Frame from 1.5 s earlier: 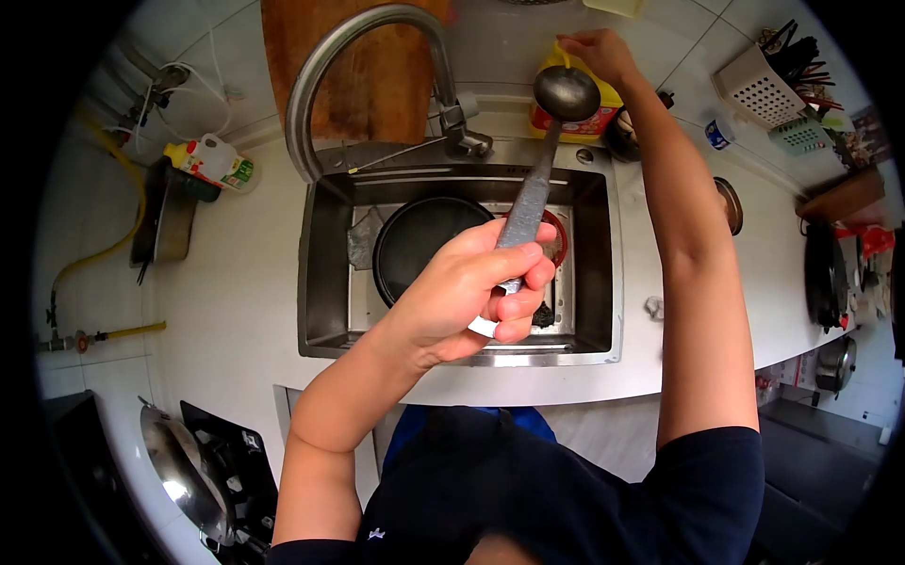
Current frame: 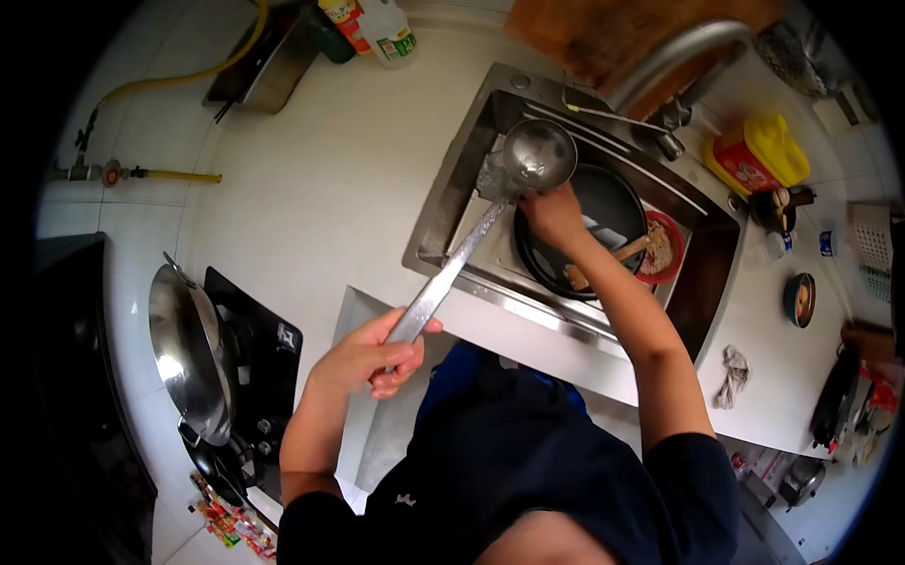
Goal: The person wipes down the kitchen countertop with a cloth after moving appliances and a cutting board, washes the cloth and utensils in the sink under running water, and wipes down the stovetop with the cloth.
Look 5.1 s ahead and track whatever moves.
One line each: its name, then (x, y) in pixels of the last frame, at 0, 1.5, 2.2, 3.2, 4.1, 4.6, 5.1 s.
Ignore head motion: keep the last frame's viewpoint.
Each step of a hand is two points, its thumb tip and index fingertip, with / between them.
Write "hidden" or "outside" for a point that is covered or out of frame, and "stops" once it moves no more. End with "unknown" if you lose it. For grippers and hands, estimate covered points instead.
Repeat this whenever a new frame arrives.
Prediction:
steel ladle: (478, 233) (622, 322) (656, 334) (679, 315) (661, 308) (709, 306) (712, 269)
silver-gray scrubbing cloth: (493, 178) (648, 219) (643, 236) (712, 223) (708, 275) (725, 248) (705, 261)
left hand: (414, 349)/(439, 326) (585, 387)/(591, 371) (623, 396)/(624, 382) (628, 367)/(612, 381) (591, 353)/(585, 340) (644, 366)/(632, 364) (648, 341)/(633, 347)
right hand: (530, 198)/(525, 183) (641, 239)/(635, 229) (651, 239)/(647, 222) (705, 225)/(707, 218) (725, 278)/(716, 262) (743, 240)/(737, 228) (704, 265)/(690, 257)

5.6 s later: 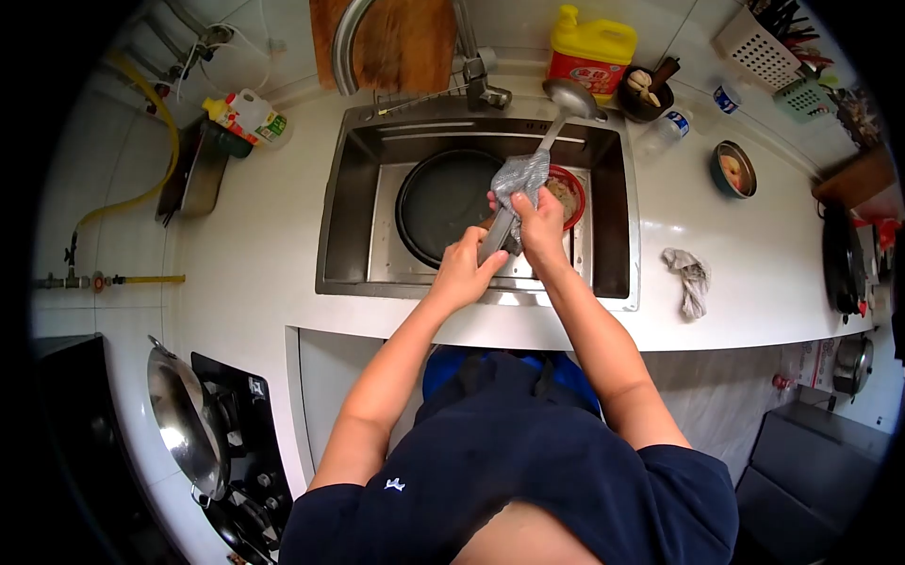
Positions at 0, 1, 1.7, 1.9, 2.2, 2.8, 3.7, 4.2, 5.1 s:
steel ladle: (537, 158) (536, 197) (531, 218) (540, 225) (514, 211) (531, 215) (535, 186) (514, 176) (480, 171)
silver-gray scrubbing cloth: (520, 177) (574, 159) (562, 124) (573, 139) (582, 150) (583, 126) (553, 107) (493, 137) (525, 197)
left hand: (502, 253)/(487, 242) (511, 288)/(499, 277) (478, 306)/(468, 286) (470, 308)/(461, 289) (430, 277)/(422, 265) (522, 307)/(506, 294) (531, 287)/(535, 267) (447, 102)/(455, 94) (394, 116)/(396, 106)
right hand: (514, 193)/(506, 183) (582, 139)/(569, 143) (565, 130)/(567, 131) (574, 128)/(565, 138) (582, 131)/(569, 131) (562, 125)/(573, 126) (537, 98)/(523, 110) (480, 151)/(476, 165) (534, 218)/(525, 205)

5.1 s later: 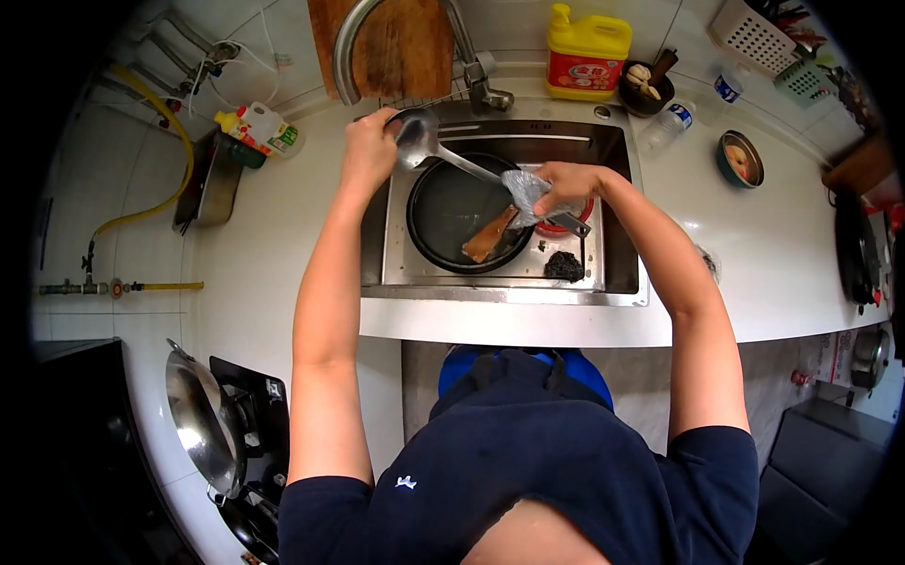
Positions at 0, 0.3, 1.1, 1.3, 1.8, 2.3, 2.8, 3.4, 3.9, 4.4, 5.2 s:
steel ladle: (481, 171) (478, 169) (462, 174) (467, 179) (504, 184) (511, 166) (410, 192) (420, 198) (420, 212) (402, 214) (375, 235)
silver-gray scrubbing cloth: (526, 195) (541, 183) (563, 179) (580, 167) (583, 150) (500, 189) (563, 197) (669, 233) (669, 241) stops
left hand: (395, 123)/(397, 113) (386, 127)/(388, 117) (362, 161)/(362, 163) (369, 182)/(376, 171) (426, 246)/(430, 214) (455, 250)/(443, 211) (362, 281)/(357, 248) (358, 275)/(361, 245) (353, 276)/(359, 245) (344, 271)/(352, 240) (326, 292)/(331, 260)
right hand: (537, 215)/(529, 203) (541, 200)/(535, 200) (565, 190)/(561, 188) (576, 169)/(574, 182) (612, 144)/(587, 130) (491, 178)/(480, 180) (564, 214)/(568, 205) (668, 229)/(686, 225) (457, 88)/(487, 82) (504, 100)/(513, 86) (391, 161)/(385, 169)

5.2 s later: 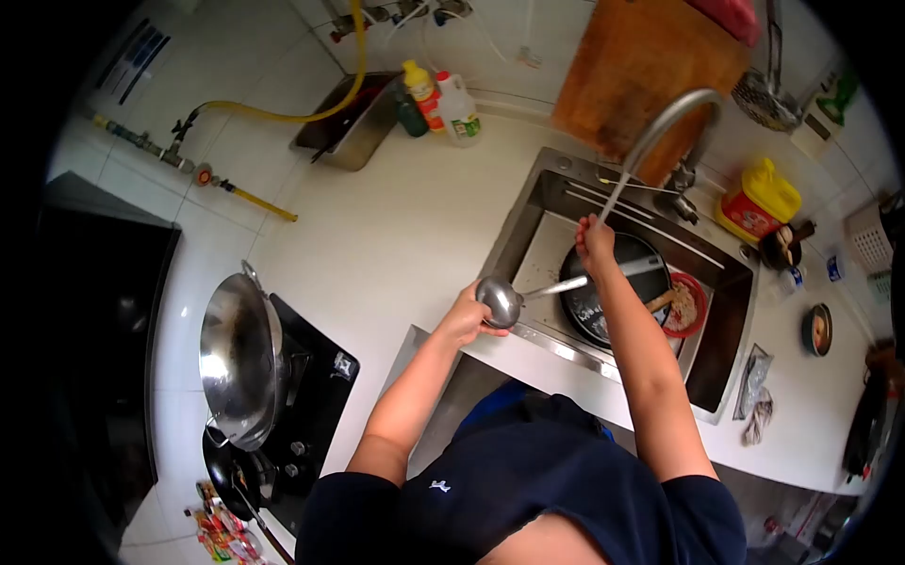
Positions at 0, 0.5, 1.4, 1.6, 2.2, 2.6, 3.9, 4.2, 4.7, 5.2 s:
steel ladle: (563, 287) (563, 294) (558, 290) (564, 284) (534, 254) (535, 264) (602, 246) (640, 252) (673, 262) (666, 265)
left hand: (491, 316)/(503, 285) (490, 320)/(502, 289) (480, 314)/(492, 280) (482, 308)/(499, 277) (459, 277)/(474, 252) (460, 296)/(473, 268) (540, 244)/(549, 238) (569, 254)/(575, 245) (591, 259)/(592, 234) (598, 240)/(604, 245)
right hand: (586, 217)/(578, 221) (578, 237)/(573, 241) (574, 228)/(575, 231) (573, 226)/(575, 230) (575, 233)/(578, 237) (610, 232)/(632, 234) (602, 234)/(598, 228) (628, 240)/(626, 236) (651, 252)/(649, 252) (643, 256)/(646, 254)

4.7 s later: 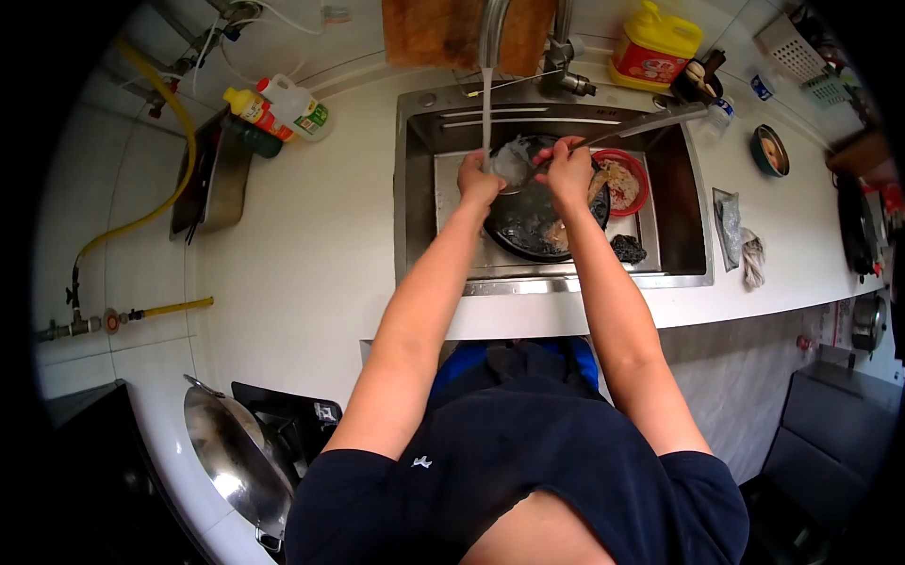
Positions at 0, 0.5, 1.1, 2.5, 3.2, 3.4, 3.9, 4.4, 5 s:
steel ladle: (590, 143) (583, 149) (576, 154) (555, 239) (530, 199) (517, 188) (447, 139) (400, 120) (380, 122)
left hand: (500, 181)/(488, 155) (497, 158)/(506, 159) (477, 170)/(493, 169) (502, 160)/(496, 169) (450, 142)/(464, 146) (472, 153)/(479, 149) (447, 131)/(443, 124) (387, 101)/(382, 90) (361, 103)/(360, 96)
right hand: (559, 143)/(557, 144) (553, 151)/(556, 148) (554, 149)/(568, 138) (588, 274)/(578, 275) (560, 239)/(552, 230) (551, 225)/(541, 220) (480, 158)/(501, 186) (466, 164)/(476, 182) (454, 152)/(463, 178)

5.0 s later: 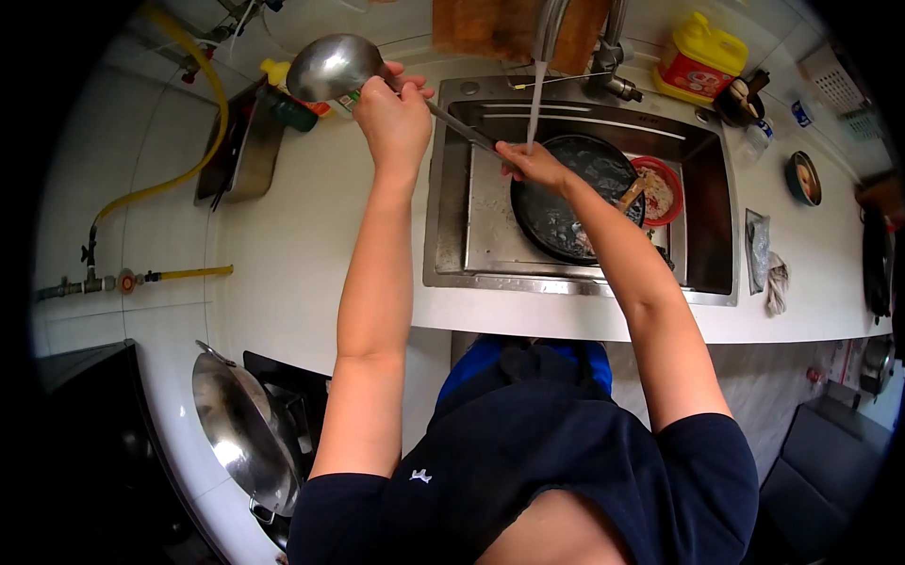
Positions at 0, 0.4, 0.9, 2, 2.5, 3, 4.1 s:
steel ladle: (424, 105) (457, 127) (528, 159) (584, 196) (573, 198) (602, 213) (516, 161)
left hand: (408, 83)/(407, 76) (442, 111)/(442, 106) (516, 149)/(511, 141) (534, 161)/(538, 159) (495, 173)/(488, 173) (525, 171)/(515, 155) (489, 123)/(496, 122)
right hand: (496, 143)/(503, 170) (535, 175)/(546, 156) (605, 188)/(603, 164) (646, 230)/(646, 218) (626, 199)/(616, 207) (650, 228)/(636, 237) (569, 218)/(559, 206)

